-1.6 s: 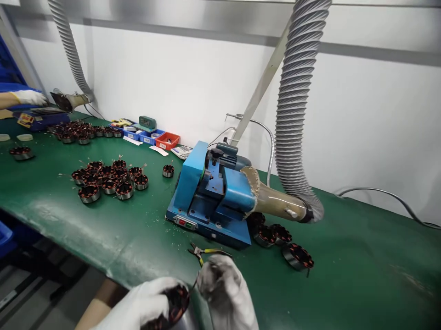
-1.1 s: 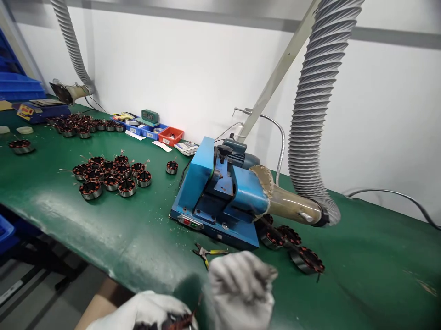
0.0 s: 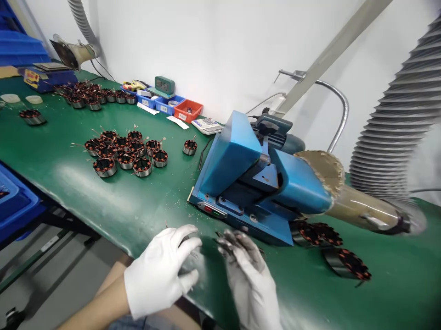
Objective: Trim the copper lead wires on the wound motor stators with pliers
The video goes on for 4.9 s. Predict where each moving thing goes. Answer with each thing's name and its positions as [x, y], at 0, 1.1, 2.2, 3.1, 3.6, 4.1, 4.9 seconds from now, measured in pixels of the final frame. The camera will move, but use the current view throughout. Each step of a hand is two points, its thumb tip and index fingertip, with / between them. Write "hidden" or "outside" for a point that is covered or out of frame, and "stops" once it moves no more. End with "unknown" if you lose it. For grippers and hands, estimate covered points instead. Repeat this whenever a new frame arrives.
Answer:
copper-wound motor stator: [176, 257] [178, 263] [179, 265] [171, 258] stops
left hand: [190, 267]/[201, 242] [186, 258]/[188, 262] [186, 257]/[189, 260] [180, 259]/[184, 261] [179, 257]/[186, 261] [183, 252]/[187, 257] [183, 253]/[187, 257]
right hand: [233, 247]/[234, 236] [196, 249]/[198, 271] [192, 267]/[195, 269] [192, 272]/[194, 259] [190, 255]/[190, 257] [193, 259]/[193, 251] [193, 261]/[193, 251]

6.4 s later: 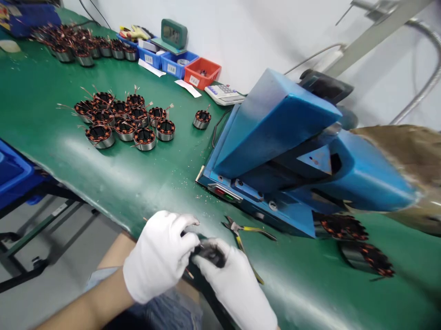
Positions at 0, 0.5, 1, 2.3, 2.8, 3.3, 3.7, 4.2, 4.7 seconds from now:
right hand: [196, 253]/[194, 254] [199, 250]/[199, 257] [226, 244]/[229, 257] [198, 251]/[193, 241] [197, 255]/[195, 250] [197, 255]/[196, 257] [199, 255]/[194, 250] [199, 254]/[195, 244] [246, 241]/[245, 240]

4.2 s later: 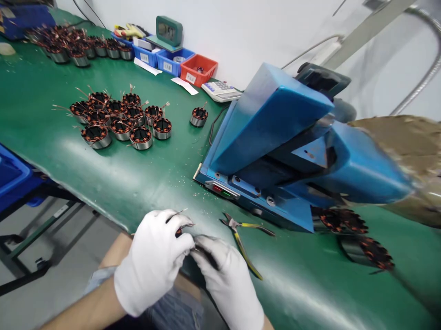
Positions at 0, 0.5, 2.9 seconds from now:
yellow-handled cutting pliers: [238, 231] [238, 231] [221, 257]
right hand: [196, 251]/[193, 241] [244, 237]/[243, 236] [216, 261]/[209, 256]

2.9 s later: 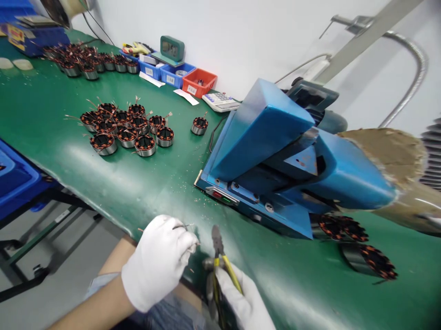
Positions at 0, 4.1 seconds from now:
copper-wound motor stator: [175, 243] [19, 96]
copper-wound motor stator: [103, 144] [84, 140]
left hand: [187, 243]/[193, 249] [102, 153]/[100, 145]

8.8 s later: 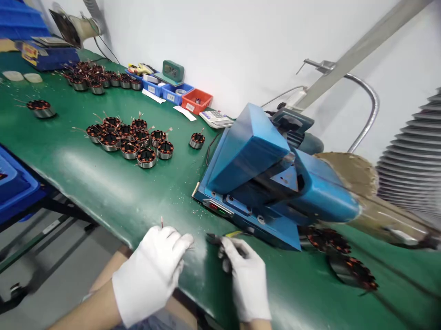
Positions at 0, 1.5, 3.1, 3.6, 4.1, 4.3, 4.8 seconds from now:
copper-wound motor stator: [169, 254] [170, 256] [171, 257] [170, 255] [161, 264] [158, 261] [178, 272]
left hand: [178, 256]/[192, 243] [183, 263]/[184, 261] [181, 261]/[183, 263] [183, 260]/[184, 263] [171, 268]/[182, 245] [167, 264]/[177, 244] [187, 287]/[198, 245]
right hand: [214, 238]/[212, 245] [193, 253]/[194, 275] unknown

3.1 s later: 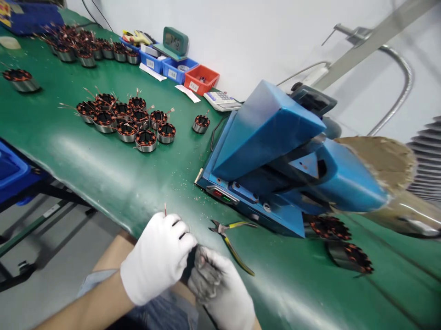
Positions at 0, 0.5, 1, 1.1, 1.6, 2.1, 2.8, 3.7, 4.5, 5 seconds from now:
copper-wound motor stator: [174, 243] [172, 241] [164, 251] [161, 248] [181, 258] [181, 265] [181, 255] [179, 251] stops
left hand: [184, 247]/[187, 249] [186, 247]/[187, 249] [175, 255]/[186, 233] [170, 252]/[181, 231] [190, 272]/[202, 233] [188, 291]/[199, 239] [189, 257]/[196, 265] [183, 254]/[191, 259] stops

